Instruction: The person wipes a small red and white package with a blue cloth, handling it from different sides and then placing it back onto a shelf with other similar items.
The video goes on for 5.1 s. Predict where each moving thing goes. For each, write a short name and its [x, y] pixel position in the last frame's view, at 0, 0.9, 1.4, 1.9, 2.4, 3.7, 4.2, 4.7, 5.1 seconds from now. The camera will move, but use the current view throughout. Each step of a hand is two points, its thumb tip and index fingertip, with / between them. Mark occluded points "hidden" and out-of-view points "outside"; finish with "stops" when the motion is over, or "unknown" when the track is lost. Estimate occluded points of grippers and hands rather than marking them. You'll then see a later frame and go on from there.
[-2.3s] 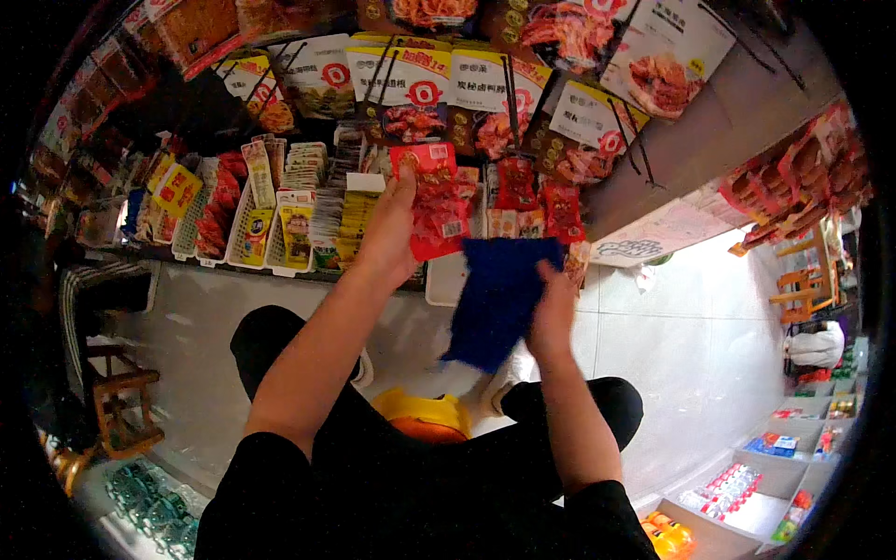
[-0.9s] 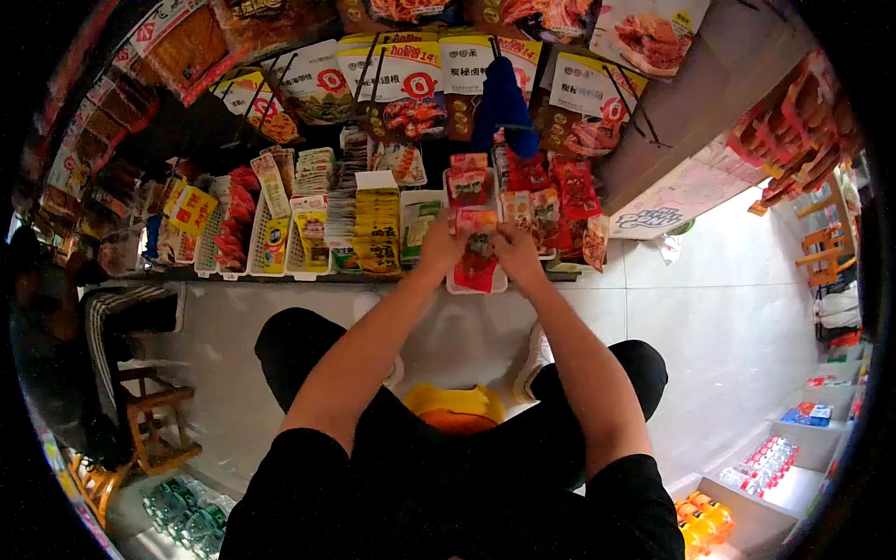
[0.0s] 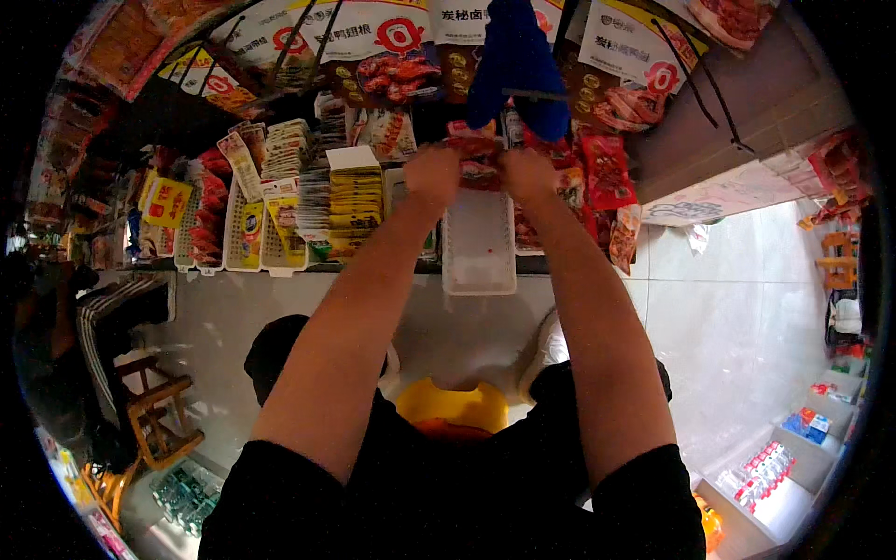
red and white snack packet: [477, 168] [473, 167] [475, 178] [476, 206] [470, 182] [473, 165] [468, 164] [487, 167] [450, 158]
left hand: [448, 166]/[448, 166] [443, 163]/[442, 154] [446, 157]/[436, 140] [453, 187]/[452, 168] [472, 220]/[467, 212] [492, 228]/[479, 206] [486, 225]/[475, 201] [503, 219]/[489, 192] [472, 207]/[461, 182]
right hand: [507, 166]/[508, 164] [501, 164]/[504, 158] [513, 156]/[524, 146] [511, 182]/[511, 164] [491, 217]/[491, 207] [492, 165]/[493, 156] [485, 162]/[491, 154] [504, 171]/[507, 163] [469, 155]/[477, 143]

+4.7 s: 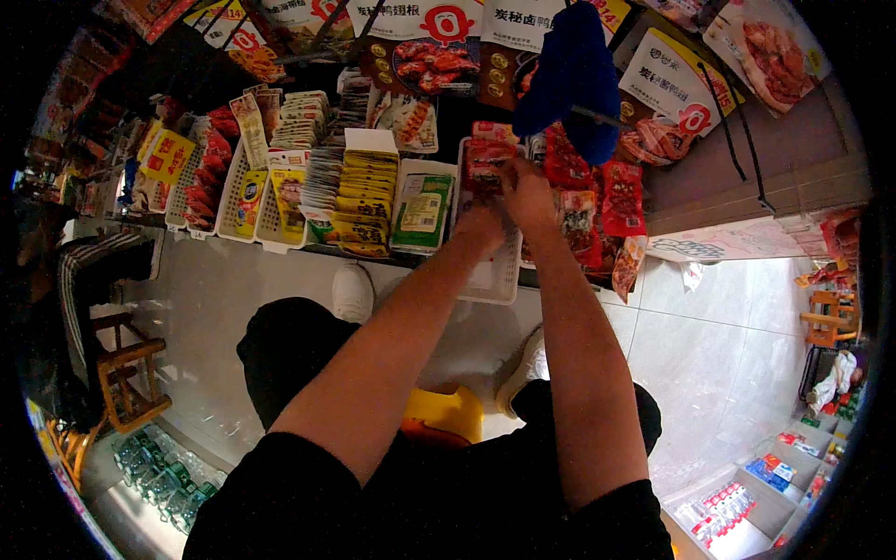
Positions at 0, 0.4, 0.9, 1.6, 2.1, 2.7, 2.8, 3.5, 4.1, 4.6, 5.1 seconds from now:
blue cloth: [571, 81] [571, 81] [571, 81] [571, 81] [571, 81] [571, 81] [571, 81] [565, 60] [812, 112] [487, 268] [521, 264]
red and white snack packet: [486, 165] [448, 152] [466, 154] stops
red and white snack packet: [577, 220] [577, 220] [577, 220] [574, 220] [594, 224] [451, 339] [434, 331] [370, 123] [267, 227] [263, 421] outside
left hand: [494, 220]/[482, 191] [464, 205]/[454, 177] [472, 222]/[469, 204] [551, 234]/[548, 228] [552, 233]/[542, 233] [484, 238]/[488, 211] [478, 221]/[483, 198] [459, 113]/[472, 86] [439, 121]/[463, 93] [475, 257]/[521, 183] [476, 282]/[527, 230]
right hand: [504, 172]/[508, 165] [472, 152]/[481, 140] [510, 167]/[521, 150] [579, 220]/[591, 227] [601, 223]/[603, 219] [530, 271]/[523, 263] [557, 244]/[557, 230] [610, 112]/[599, 39] unknown

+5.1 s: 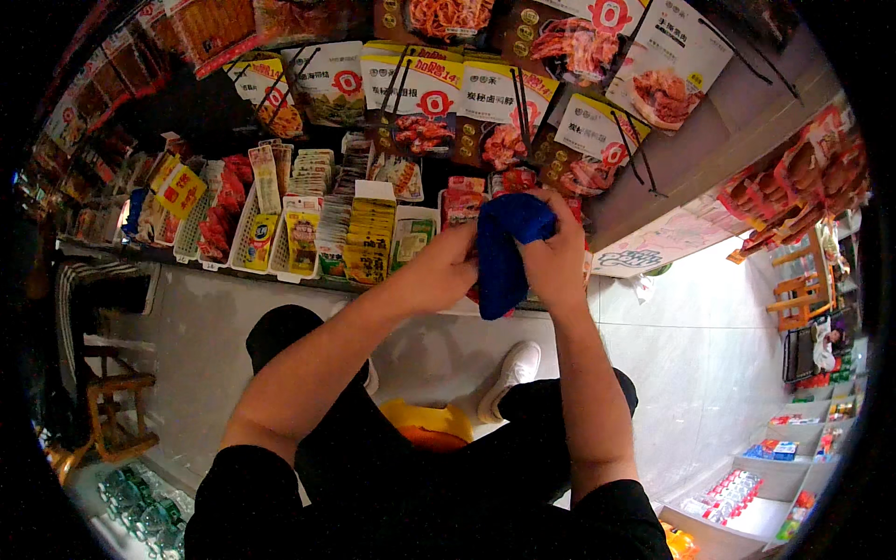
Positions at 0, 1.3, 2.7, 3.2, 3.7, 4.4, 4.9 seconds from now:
blue cloth: [507, 245] [533, 253] [514, 253] [536, 229] [496, 256] [565, 228] [492, 219]
red and white snack packet: [476, 280] [486, 253] [482, 254] [487, 232] [487, 233] [488, 235] [463, 227]
left hand: [482, 262]/[508, 231] [488, 251]/[491, 240] [484, 258]/[493, 239] [482, 226]/[494, 196] [499, 266]/[508, 224] [480, 232]/[486, 206] [465, 198]/[487, 196]
right hand: [517, 228]/[522, 192] [522, 236]/[523, 187] [487, 232]/[521, 200] [527, 230]/[555, 171] [501, 247]/[504, 179] [578, 198]/[584, 189] [475, 248]/[501, 200]

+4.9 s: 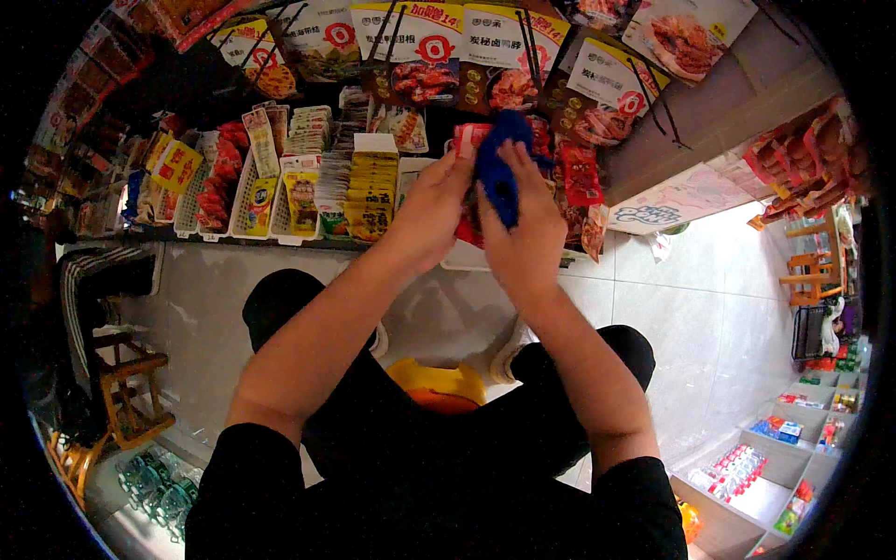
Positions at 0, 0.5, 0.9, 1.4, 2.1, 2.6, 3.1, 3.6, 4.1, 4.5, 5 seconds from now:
blue cloth: [501, 165] [489, 162] [497, 161] [506, 192] [475, 203] [582, 172] [502, 166] [502, 163] [506, 175] [494, 183] [481, 198]
red and white snack packet: [469, 175] [450, 160] [463, 183] [453, 159] [443, 152] [444, 147] [467, 179] [467, 177] [471, 154] [440, 145] [458, 143]
left hand: [471, 143]/[496, 141] [443, 126]/[475, 131] [459, 128]/[491, 139] [432, 110]/[465, 121] [435, 109]/[453, 119] [419, 95]/[448, 100] [465, 138]/[487, 137] [468, 141]/[486, 129] [467, 139]/[497, 145] [423, 109]/[451, 111] [452, 123]/[469, 125]
right hand: [483, 198]/[511, 145] [461, 227]/[471, 165] [471, 217]/[482, 152] [511, 187]/[517, 193] [458, 235]/[465, 201] [607, 161]/[585, 165] [490, 185]/[516, 150] [490, 190]/[517, 152] [469, 202]/[499, 153] [481, 214]/[488, 181] [459, 226]/[472, 178]

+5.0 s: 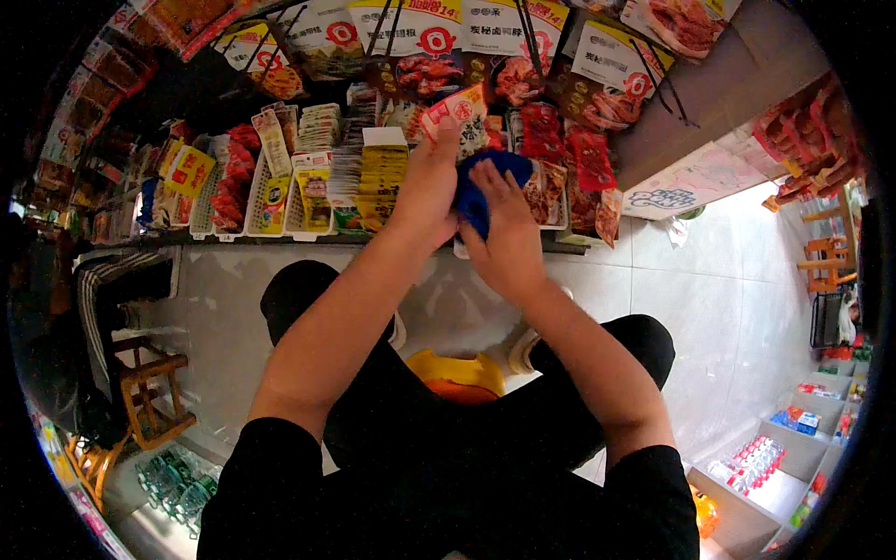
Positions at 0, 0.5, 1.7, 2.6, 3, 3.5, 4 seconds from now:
blue cloth: [486, 185] [534, 168] [503, 175] [520, 200] [518, 191] [480, 173] [476, 185]
red and white snack packet: [459, 132] [463, 138] [473, 146] [448, 131] [470, 126] [421, 117] [443, 122]
left hand: [451, 112]/[470, 113] [435, 110]/[466, 104] [456, 124]/[487, 126] [404, 97]/[439, 93] [467, 112]/[466, 95] [434, 99]/[463, 108] [420, 93]/[488, 109]
right hand: [466, 215]/[476, 166] [538, 153]/[537, 153] [490, 187]/[517, 144] [551, 163]/[536, 165] [510, 151]/[511, 147] [492, 195]/[485, 160] [487, 228]/[459, 171]

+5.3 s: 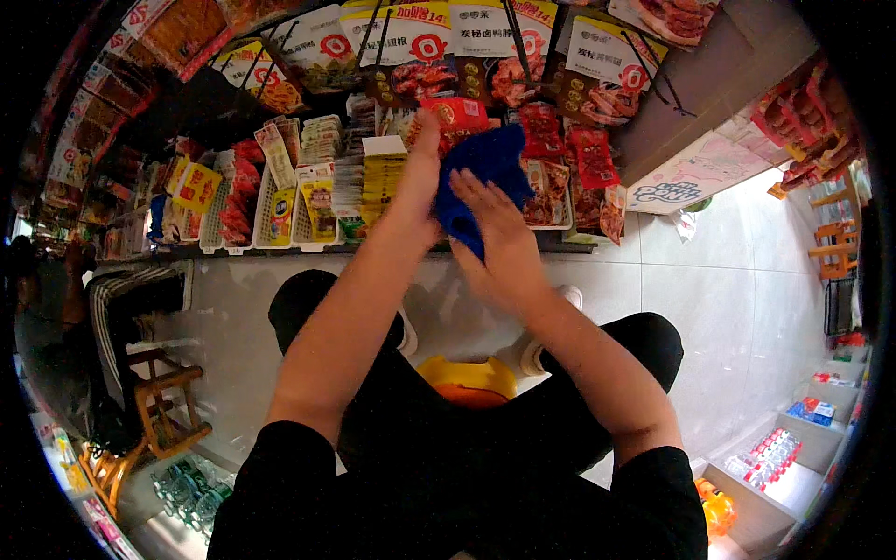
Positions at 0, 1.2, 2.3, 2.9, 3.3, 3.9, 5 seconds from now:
blue cloth: [480, 182] [507, 181] [507, 182] [521, 180] [502, 174] [520, 179] [477, 224]
red and white snack packet: [454, 126] [495, 130] [478, 200] [492, 190] [484, 215] [502, 231] [452, 160]
left hand: [424, 101]/[490, 121] [480, 174]/[490, 147] [478, 140]/[502, 146] [469, 130]/[507, 139] [474, 144]/[507, 151] [506, 215]/[519, 195] [420, 118]/[458, 125]
right hand: [458, 237]/[460, 173] [489, 221]/[487, 161] [485, 202]/[501, 153] [511, 184]/[528, 154] [496, 187]/[513, 142] [510, 188]/[522, 151] [456, 260]/[454, 212]

